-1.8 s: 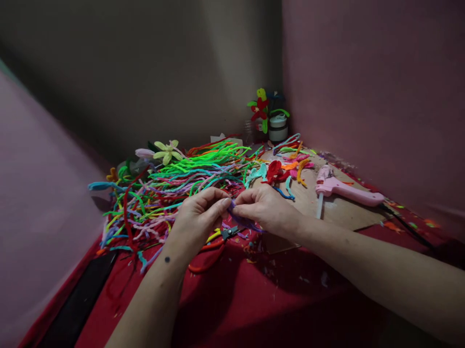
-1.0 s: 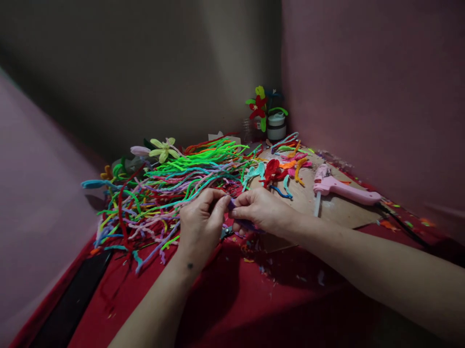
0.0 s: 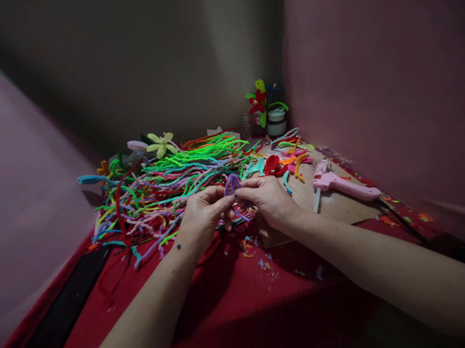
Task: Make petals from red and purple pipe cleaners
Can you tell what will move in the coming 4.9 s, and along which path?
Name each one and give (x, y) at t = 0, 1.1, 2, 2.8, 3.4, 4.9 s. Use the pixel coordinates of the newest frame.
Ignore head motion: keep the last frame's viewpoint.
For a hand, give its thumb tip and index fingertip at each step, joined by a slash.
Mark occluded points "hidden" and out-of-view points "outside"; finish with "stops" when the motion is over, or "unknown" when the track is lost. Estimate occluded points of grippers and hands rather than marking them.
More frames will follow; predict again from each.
left hand: (238, 197)/(235, 201) (238, 211)/(239, 207) (237, 199)/(232, 204) (236, 196)/(237, 207) (243, 199)/(231, 194) (242, 203)/(237, 204)
right hand: (237, 195)/(237, 201) (229, 198)/(229, 208) (237, 182)/(235, 183) (233, 185)/(234, 192) (233, 184)/(234, 189) (237, 179)/(245, 188)

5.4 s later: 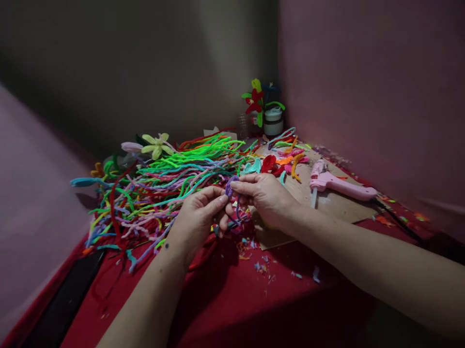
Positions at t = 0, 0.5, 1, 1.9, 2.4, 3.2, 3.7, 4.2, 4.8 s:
purple pipe cleaner petal: (231, 187) (222, 180) (225, 185) (229, 182) (234, 191) (236, 192) (230, 184) (222, 197) (220, 195)
left hand: (231, 198)/(231, 201) (224, 194)/(219, 194) (232, 200)/(227, 198) (234, 198)/(230, 195) (235, 201)/(230, 206) (227, 195)/(223, 190) (233, 197)/(228, 202) (227, 195)/(224, 200) (223, 192)/(219, 196)
right hand: (229, 188)/(235, 194) (230, 185)/(235, 187) (233, 191)/(232, 195) (226, 191)/(233, 201) (230, 181)/(237, 191) (229, 183)/(236, 194) (226, 193)/(233, 196) (230, 204)/(237, 216) (227, 209)/(230, 215)

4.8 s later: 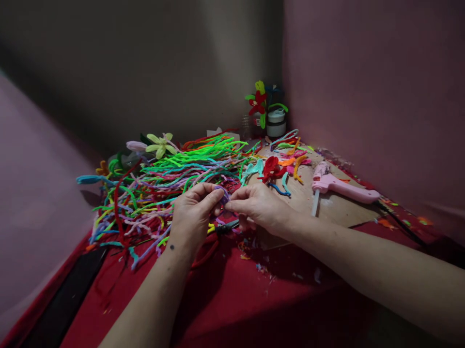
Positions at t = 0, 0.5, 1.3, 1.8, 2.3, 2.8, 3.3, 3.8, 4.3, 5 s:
purple pipe cleaner petal: (223, 194) (225, 194) (226, 198) (226, 197) (227, 198) (226, 199) (228, 207) (225, 205) (231, 185) (234, 182)
left hand: (226, 191)/(221, 195) (232, 203)/(229, 203) (232, 207)/(231, 204) (233, 206)/(226, 201) (228, 196)/(227, 196) (225, 205)/(226, 211) (225, 206)/(230, 211) (222, 194)/(224, 201) (226, 199)/(227, 209) (242, 197)/(243, 202)
right hand: (229, 208)/(232, 214) (233, 202)/(231, 208) (230, 206)/(233, 210) (230, 206)/(233, 209) (229, 210)/(234, 212) (227, 217)/(231, 219) (230, 221)/(236, 222) (224, 215)/(234, 218) (224, 193)/(237, 198) (227, 191)/(235, 193)

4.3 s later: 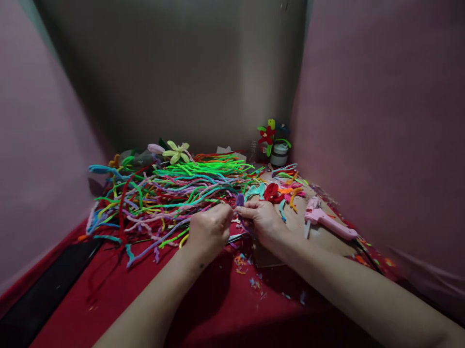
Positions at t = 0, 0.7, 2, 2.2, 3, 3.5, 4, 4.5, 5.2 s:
left hand: (233, 214)/(232, 223) (248, 215)/(247, 219) (242, 213)/(239, 217) (242, 213)/(239, 218) (240, 213)/(236, 217) (241, 215)/(236, 221) (241, 214)/(236, 221) (242, 217)/(237, 223) (242, 212)/(239, 221)
right hand: (234, 208)/(243, 215) (238, 207)/(243, 210) (242, 206)/(244, 206) (242, 208)/(244, 206) (243, 209)/(241, 208) (242, 211)/(241, 210) (241, 211)/(242, 209) (240, 212)/(242, 210) (244, 205)/(244, 207)

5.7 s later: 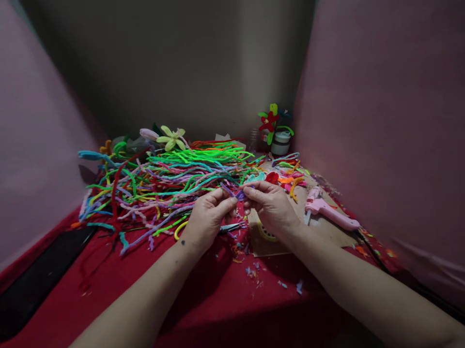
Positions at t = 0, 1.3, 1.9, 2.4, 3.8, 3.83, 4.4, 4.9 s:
purple pipe cleaner petal: (240, 194) (248, 195) (249, 200) (252, 193) (248, 187) (245, 184) (287, 193) (273, 204)
left hand: (240, 200)/(237, 208) (235, 199)/(236, 205) (238, 205)/(234, 214) (235, 205)/(236, 207) (225, 204)/(224, 209) (225, 202)/(223, 207) (264, 198)/(259, 197) (226, 193)/(227, 196)
right hand: (245, 189)/(243, 188) (238, 200)/(240, 207) (241, 203)/(239, 208) (238, 200)/(246, 206) (239, 193)/(237, 201) (238, 193)/(237, 202) (217, 244)/(230, 248) (218, 247)/(230, 256)

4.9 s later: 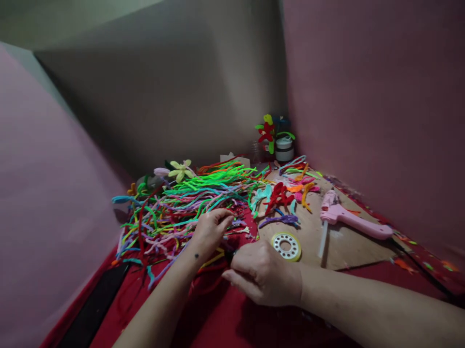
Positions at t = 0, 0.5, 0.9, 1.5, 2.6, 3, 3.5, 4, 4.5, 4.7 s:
long purple pipe cleaner: hidden hidden hidden hidden hidden (241, 206) (258, 203) (291, 214) (257, 180) (266, 170)
left hand: (232, 216)/(235, 218) (205, 219)/(207, 219) (199, 219)/(203, 221) (231, 208)/(234, 210) (230, 205)/(233, 207) (238, 210)/(239, 213) (228, 207)/(230, 211) (246, 222)/(249, 224) (248, 219)/(240, 234) (251, 225)/(246, 235)
right hand: (226, 279)/(242, 286) (227, 280)/(243, 290) (227, 280)/(242, 289) (226, 282)/(243, 290) (234, 203)/(234, 207) (248, 203)/(249, 207) (296, 192)/(296, 201) (335, 204)/(331, 209) (277, 206)/(274, 202) (247, 213)/(252, 217)

